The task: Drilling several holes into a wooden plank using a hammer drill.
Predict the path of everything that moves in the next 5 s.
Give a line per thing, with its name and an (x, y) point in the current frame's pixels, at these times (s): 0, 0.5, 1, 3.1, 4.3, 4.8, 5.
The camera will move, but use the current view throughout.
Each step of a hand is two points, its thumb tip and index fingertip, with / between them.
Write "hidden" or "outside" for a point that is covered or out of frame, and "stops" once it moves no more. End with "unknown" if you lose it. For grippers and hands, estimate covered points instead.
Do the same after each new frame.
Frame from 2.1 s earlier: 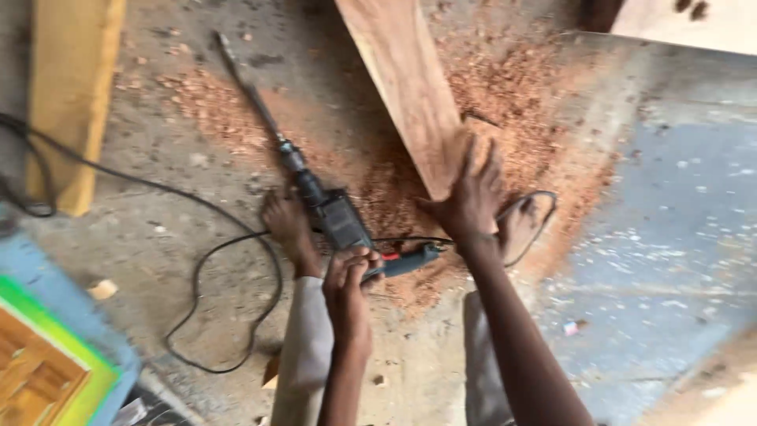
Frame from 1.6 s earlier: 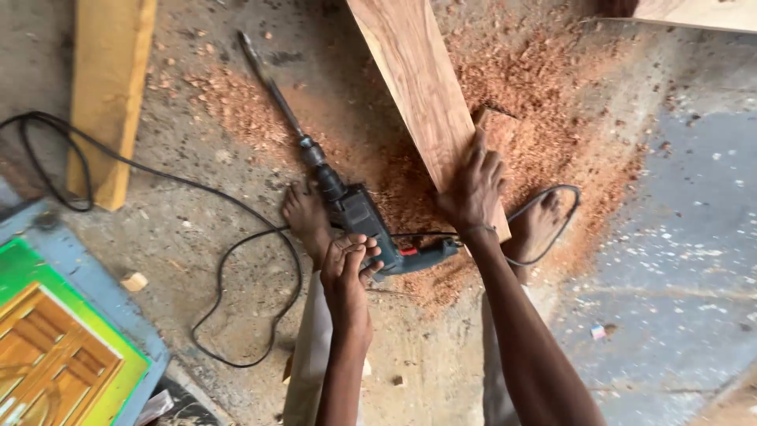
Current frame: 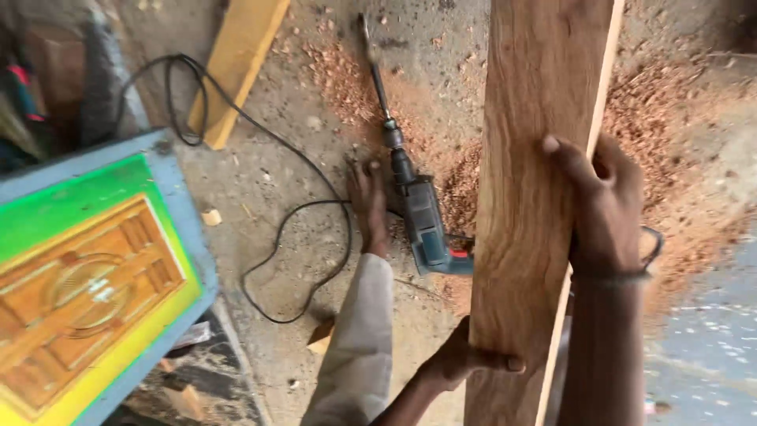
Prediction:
corded hammer drill: (418, 204) (418, 204) (418, 204) (435, 198) outside outside outside
long reddish wooden plank: (535, 178) outside outside hidden hidden (426, 61) (408, 58)
left hand: (511, 363)/(507, 314) outside outside unknown

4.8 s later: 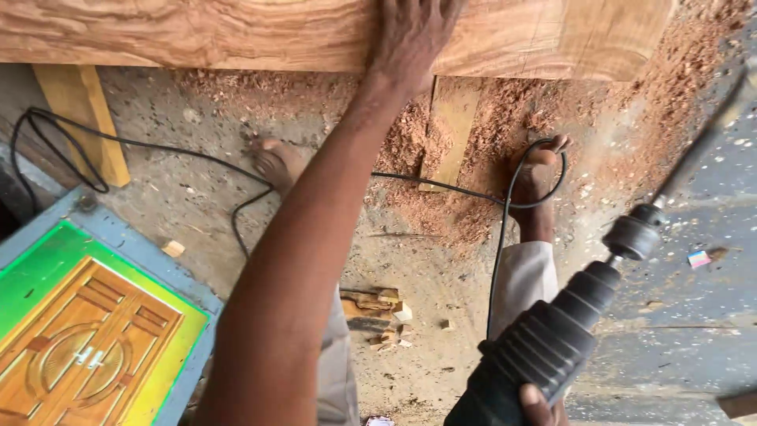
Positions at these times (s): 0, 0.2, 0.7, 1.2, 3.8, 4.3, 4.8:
corded hammer drill: (538, 353) (579, 369) (571, 384) (506, 366) hidden hidden hidden
long reddish wooden plank: (260, 28) (242, 37) (200, 58) (199, 43) (179, 47) stops
right hand: (527, 376)/(519, 340) (586, 395)/(552, 349) (547, 393)/(521, 347) (464, 396)/(476, 347) unknown

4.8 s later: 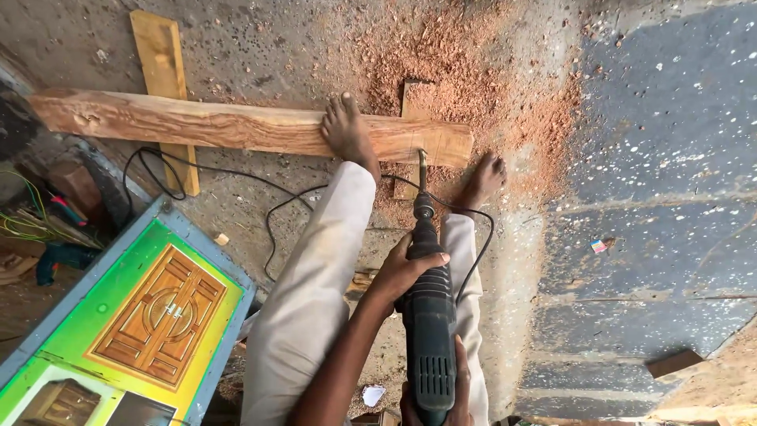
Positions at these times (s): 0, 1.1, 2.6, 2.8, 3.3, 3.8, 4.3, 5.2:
corded hammer drill: (429, 293) (434, 294) (446, 254) (440, 259) (456, 273) (463, 265) (452, 256) (471, 259)
left hand: (444, 260)/(434, 245) (449, 253)/(438, 243) (491, 332)/(488, 335) (488, 316)/(486, 324) (500, 332)/(495, 333) (504, 320)/(500, 324) (502, 318)/(496, 320) (508, 316)/(507, 317)

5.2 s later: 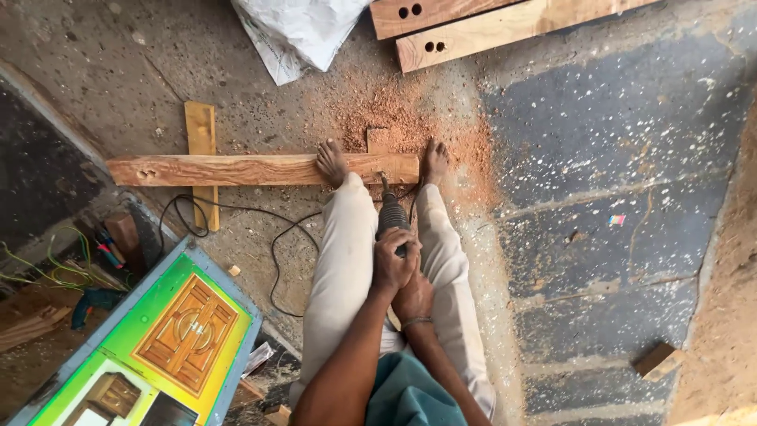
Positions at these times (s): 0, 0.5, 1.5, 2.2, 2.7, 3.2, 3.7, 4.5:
corded hammer drill: (394, 220) (391, 210) (390, 213) (393, 222) (407, 221) (403, 210) (410, 218) (407, 218)
left hand: (411, 239)/(412, 241) (408, 233)/(411, 236) (404, 231)/(405, 233) (415, 244)/(418, 243) (444, 239)/(433, 237) (427, 230)/(421, 239) (437, 234)/(428, 242) (433, 227)/(425, 236)
right hand: (391, 272)/(406, 255) (391, 266)/(409, 241) (388, 270)/(412, 241) (385, 275)/(405, 257) (395, 265)/(420, 247) (387, 265)/(413, 247) (395, 266)/(412, 255) (391, 260)/(410, 247)

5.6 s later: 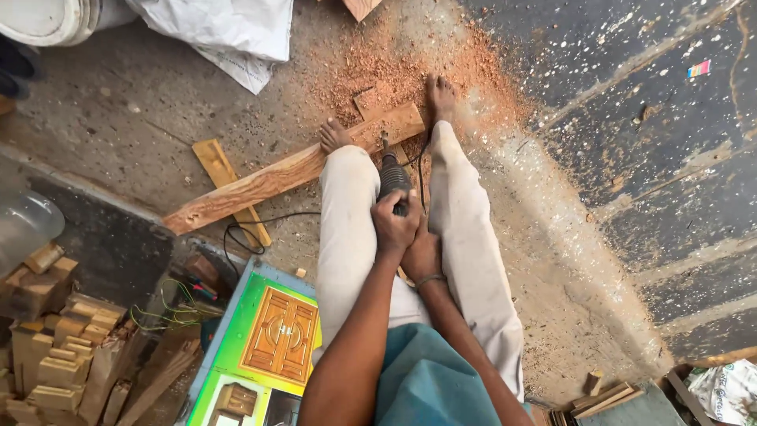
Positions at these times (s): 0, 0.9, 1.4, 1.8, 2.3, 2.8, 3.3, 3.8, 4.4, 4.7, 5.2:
left hand: (411, 195)/(407, 206) (417, 191)/(413, 198) (414, 185)/(410, 196) (411, 196)/(408, 205) (406, 190)/(403, 199) (405, 189)/(403, 193) (407, 183)/(404, 191) (405, 176)/(405, 188) (409, 185)/(406, 194) (411, 181)/(407, 191) (411, 185)/(403, 198)

